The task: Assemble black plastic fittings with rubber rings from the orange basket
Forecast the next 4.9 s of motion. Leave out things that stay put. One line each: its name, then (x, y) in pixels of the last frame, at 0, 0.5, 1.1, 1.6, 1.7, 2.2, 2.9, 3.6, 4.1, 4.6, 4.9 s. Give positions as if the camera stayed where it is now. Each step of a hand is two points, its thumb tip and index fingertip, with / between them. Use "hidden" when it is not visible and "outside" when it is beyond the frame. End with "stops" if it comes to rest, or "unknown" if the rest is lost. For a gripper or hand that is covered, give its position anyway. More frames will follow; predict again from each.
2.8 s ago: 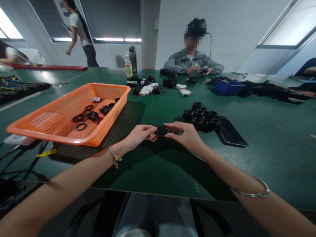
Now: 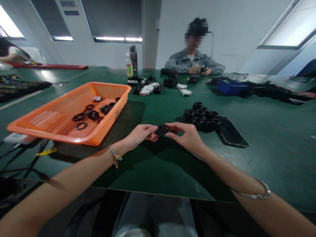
left hand: (160, 127)/(156, 134) (160, 126)/(157, 134) (160, 128)/(157, 133) (161, 128)/(157, 134) (160, 127)/(156, 134) (160, 128)/(157, 133) (161, 128)/(158, 134) (161, 128)/(158, 134) (159, 126)/(157, 134) (161, 135)/(160, 138) (159, 139)/(160, 136)
right hand: (165, 135)/(163, 127) (166, 134)/(163, 123) (166, 135)/(163, 127) (165, 135)/(163, 127) (165, 135)/(163, 127) (165, 136)/(162, 127) (165, 136)/(162, 126) (165, 137)/(161, 127) (164, 136)/(161, 128) (163, 139)/(160, 131) (162, 139)/(160, 134)

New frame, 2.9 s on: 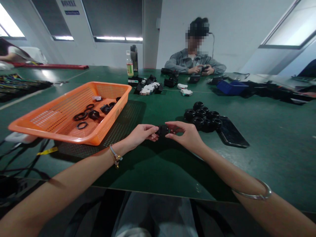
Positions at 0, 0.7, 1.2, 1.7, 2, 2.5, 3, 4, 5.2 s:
left hand: (161, 128)/(159, 134) (161, 128)/(158, 133) (160, 126)/(158, 134) (162, 135)/(160, 137) (160, 139)/(160, 136) (160, 128)/(158, 136) (162, 136)/(159, 139) (158, 141)/(159, 136) (160, 141)/(160, 135)
right hand: (165, 135)/(163, 126) (166, 137)/(162, 127) (165, 136)/(161, 128) (163, 138)/(161, 131) (163, 139)/(160, 134) (163, 136)/(161, 129) (164, 140)/(158, 131) (162, 136)/(162, 143) (161, 138)/(161, 132)

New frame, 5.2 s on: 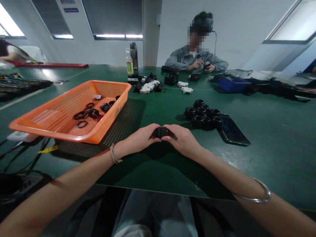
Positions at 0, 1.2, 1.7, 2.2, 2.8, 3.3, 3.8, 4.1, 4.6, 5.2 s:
black round plastic fitting: (161, 132) (176, 122) (188, 117) (190, 114) (189, 111) stops
black round plastic fitting: (105, 107) (105, 107) (105, 107) (105, 107) (105, 107) (105, 107) (105, 107) (96, 112) (155, 128) (159, 128)
black round plastic fitting: hidden hidden hidden (111, 105) (111, 105) (98, 113) (72, 129) stops
left hand: (160, 139)/(160, 133) (156, 136)/(155, 127) (137, 106)/(131, 106) (104, 113)/(96, 115) (103, 114)/(101, 112) unknown
right hand: (161, 136)/(160, 130) (173, 125)/(173, 117) (186, 120)/(186, 117) (190, 119)/(193, 115) (183, 119)/(185, 113) (182, 120)/(183, 115) (181, 122)/(182, 116) (181, 122)/(182, 116) (170, 123)/(158, 130) (166, 131)/(162, 118)

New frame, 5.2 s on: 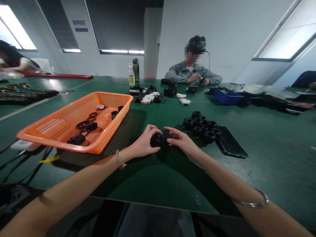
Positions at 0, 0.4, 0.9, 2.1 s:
left hand: (158, 148)/(161, 136) (157, 137)/(159, 129) (157, 138)/(159, 130) (158, 137)/(155, 137)

